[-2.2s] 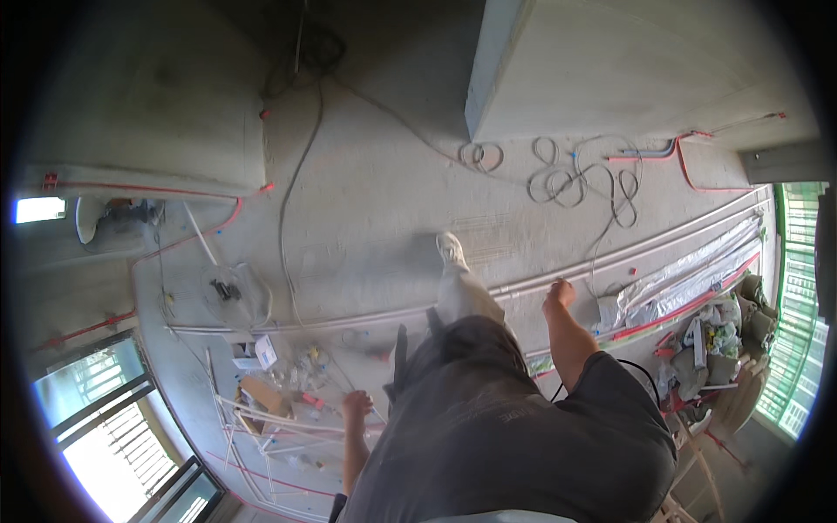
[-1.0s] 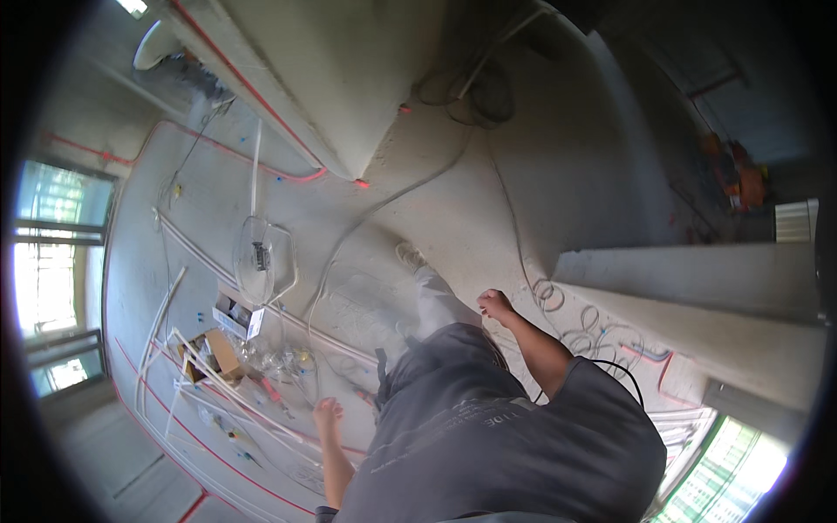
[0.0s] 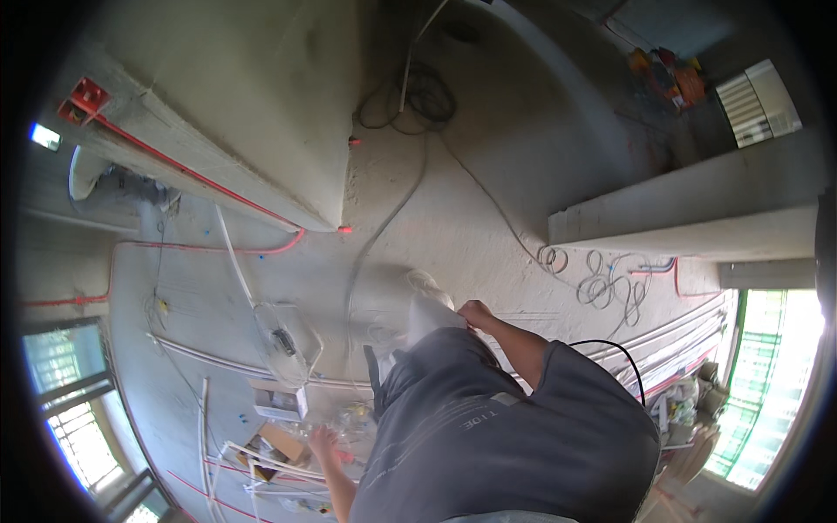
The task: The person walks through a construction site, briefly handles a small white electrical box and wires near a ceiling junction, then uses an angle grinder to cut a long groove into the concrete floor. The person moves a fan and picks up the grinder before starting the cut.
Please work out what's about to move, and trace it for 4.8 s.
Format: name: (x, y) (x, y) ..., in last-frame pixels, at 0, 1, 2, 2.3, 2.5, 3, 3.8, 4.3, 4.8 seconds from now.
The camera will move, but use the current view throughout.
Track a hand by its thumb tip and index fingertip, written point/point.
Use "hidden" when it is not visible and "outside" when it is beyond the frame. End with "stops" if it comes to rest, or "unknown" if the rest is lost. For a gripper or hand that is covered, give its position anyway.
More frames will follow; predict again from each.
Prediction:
left hand: (323, 426)/(324, 426) (332, 382)/(332, 383) (331, 376)/(326, 379) (329, 374)/(322, 377) (324, 370)/(319, 375) (320, 360)/(317, 367) (317, 350)/(312, 356) (313, 347)/(307, 351) (309, 339)/(302, 342)
right hand: (456, 313)/(461, 320) (476, 301)/(475, 308) (473, 292)/(473, 301) stops

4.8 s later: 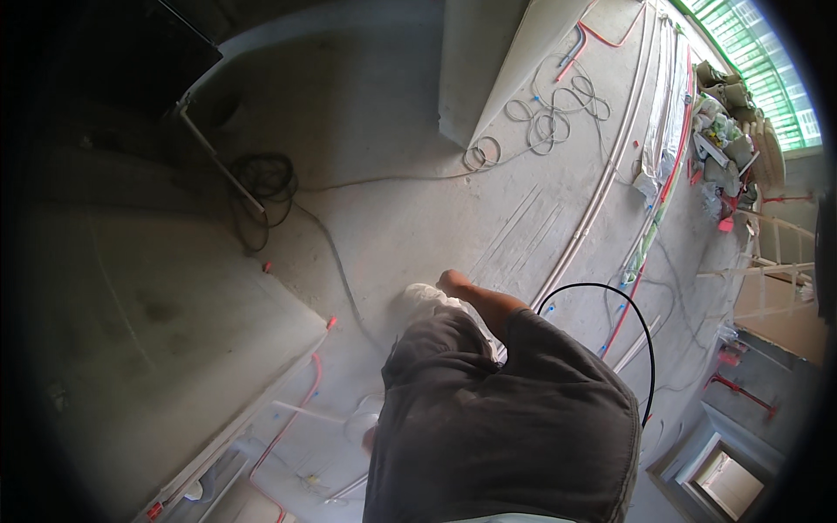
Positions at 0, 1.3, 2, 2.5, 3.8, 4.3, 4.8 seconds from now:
metal floor fan: (362, 425) (362, 425) (362, 425) (362, 425) (382, 441) (385, 426) (386, 372)
left hand: (382, 425)/(382, 430) (423, 431)/(425, 429) (469, 429)/(473, 428) (462, 434)/(466, 434) (392, 426)/(389, 425) (404, 407)/(403, 405) (416, 385)/(413, 387)
right hand: (437, 285)/(444, 289) (444, 281)/(450, 282) (426, 301)/(433, 299) (429, 319)/(430, 312) (457, 338)/(452, 329) (456, 338)/(451, 333) (513, 329)/(513, 321)

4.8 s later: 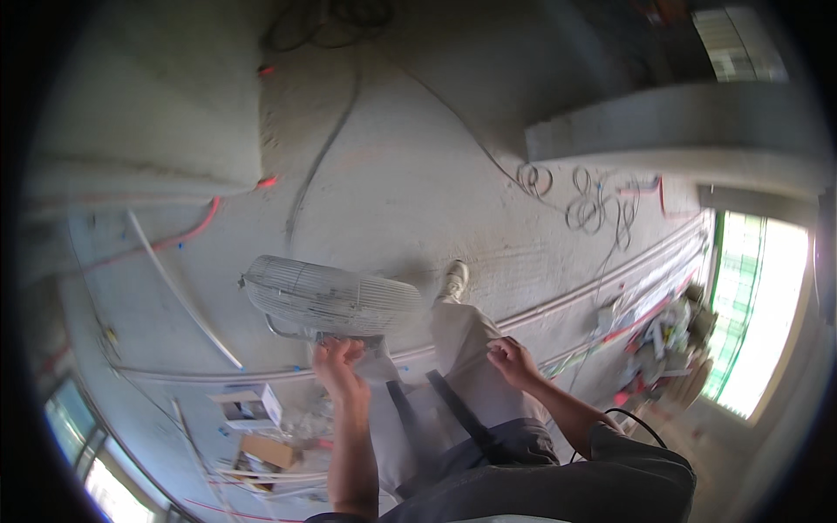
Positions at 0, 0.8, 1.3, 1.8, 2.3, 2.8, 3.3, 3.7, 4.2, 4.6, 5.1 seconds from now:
metal floor fan: (332, 299) (562, 242) (562, 250) (558, 249) (580, 261) stops
orange angle grinder: (427, 390) (427, 390) (427, 390) (427, 390) (427, 390) (427, 390) (427, 390) (427, 390) (427, 390) (424, 384) (465, 380)
grinder power cord with plug: hidden hidden hidden hidden hidden hidden (382, 369) (382, 369) (382, 369) (382, 369) (376, 392)
left hand: (345, 343)/(338, 344) (553, 251)/(551, 247) (555, 237)/(555, 243) (544, 231)/(546, 229) (589, 239)/(587, 241) (574, 230)/(575, 233) (581, 230)/(576, 231) (541, 249)/(543, 249) (451, 358)/(452, 365) (424, 378)/(418, 384) (463, 360)/(462, 363)
right hand: (489, 354)/(492, 346) (498, 405)/(493, 406) (459, 407)/(448, 409) (433, 368)/(424, 366) (449, 364)/(439, 362) (454, 339)/(443, 335) (430, 304)/(419, 300) (389, 332)/(380, 326) (371, 360)/(366, 352) (404, 347)/(403, 355) (355, 395)/(357, 395)

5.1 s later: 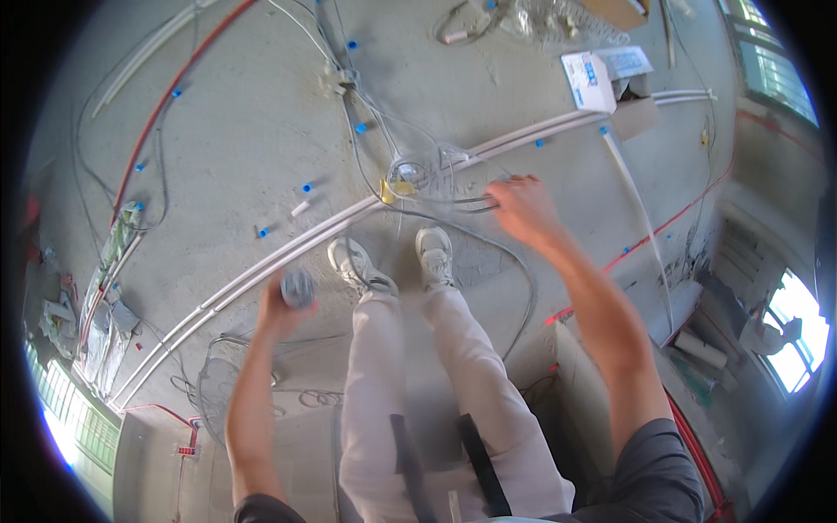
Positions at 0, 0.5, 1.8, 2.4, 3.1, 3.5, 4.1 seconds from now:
orange angle grinder: (296, 289) (370, 495) (435, 381) (426, 400) stops
yellow extension socket: (391, 191) (391, 191) (391, 191) (391, 191) (391, 191) (381, 197) (411, 301)
grinder power cord with plug: (451, 200) (399, 470) (422, 311) (393, 371) (373, 321) (383, 313) (397, 274)
left hand: (315, 306)/(303, 285) (384, 497)/(363, 492) (437, 368)/(429, 371) (403, 370)/(384, 367) (386, 325)/(357, 321) (394, 323)/(381, 324) (408, 304)/(403, 306)
right hand: (500, 206)/(495, 200) (495, 479)/(472, 467) (429, 314)/(419, 323) (400, 364)/(395, 365) (382, 298)/(353, 280) (394, 186)/(366, 173) (409, 266)/(392, 289)

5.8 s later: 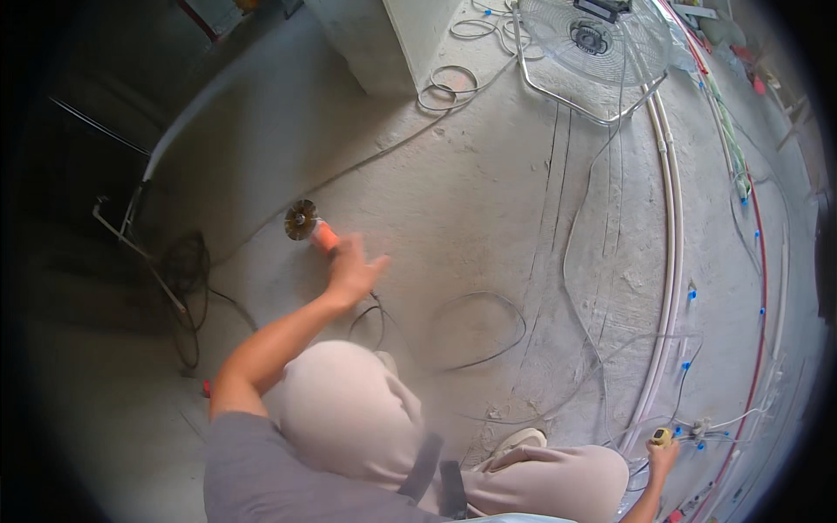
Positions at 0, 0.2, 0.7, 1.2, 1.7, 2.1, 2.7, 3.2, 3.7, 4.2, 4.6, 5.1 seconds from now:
orange angle grinder: (324, 237) (329, 243) (345, 252) (214, 309) (251, 294) (298, 341) (364, 261) (317, 160) (290, 198) (151, 332) (302, 466) outside
yellow extension socket: (662, 437) (666, 438) (657, 432) (644, 424) stops
grinder power cord with plug: (484, 333) (484, 333) (484, 333) (362, 441) (270, 467) (251, 389) (454, 315) (309, 460) (420, 483) (470, 470) (497, 456) (502, 452)
long gray power cable: (373, 157) (373, 157) (373, 157) (373, 157) (373, 157) (373, 157) (369, 182) (314, 250) (326, 384) (343, 463) (345, 500) (359, 460)
left hand: (385, 259)/(361, 237) (359, 247)/(335, 262) (374, 303)/(364, 286) outside/(369, 434) (256, 306)/(259, 310) (312, 224)/(311, 229) (384, 186)/(386, 181) (321, 296)/(349, 282) (365, 409)/(376, 407) (378, 473)/(384, 460) (383, 520)/(380, 497) (418, 508)/(404, 485)
right hand: (650, 448)/(671, 439) (663, 449)/(682, 444) (489, 331)/(500, 308) (464, 381)/(420, 348) (482, 326)/(421, 347) (404, 354)/(360, 357) (465, 292)/(401, 308) (469, 200)/(438, 265) (484, 164)/(481, 242) (411, 290)/(478, 338) (582, 386)/(559, 382) (500, 505)/(522, 460)

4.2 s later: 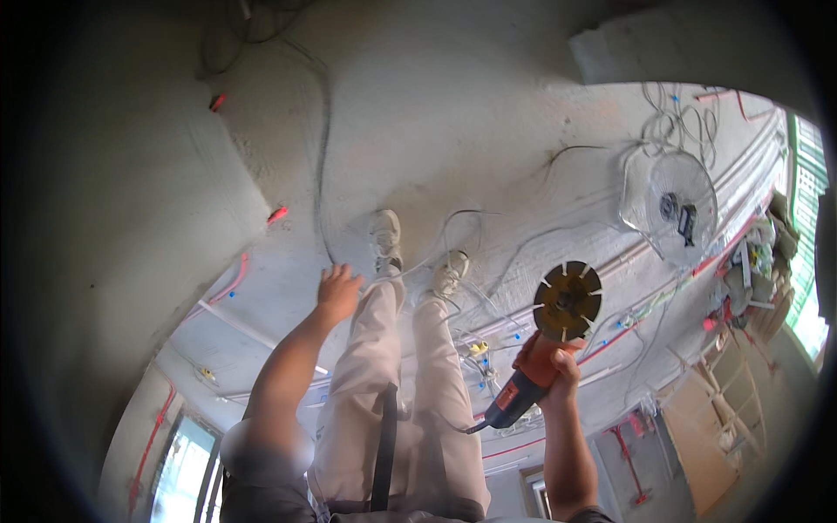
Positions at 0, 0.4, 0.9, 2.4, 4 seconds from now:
orange angle grinder: (539, 358) (535, 368) (496, 373) (417, 246) (410, 202)
grinder power cord with plug: (442, 333) (450, 331) (441, 326) (367, 330) (445, 228)
long gray power cable: (347, 281) (311, 299) (338, 272) stops
left hand: (352, 290)/(358, 282) (315, 318)/(319, 297) (335, 315)/(333, 291) (390, 366)/(383, 368) (364, 277)/(374, 252)
right hand: (559, 354)/(536, 335) (549, 366)/(530, 347) (504, 373)/(493, 355) (428, 225)/(425, 228) (426, 175)/(413, 187)

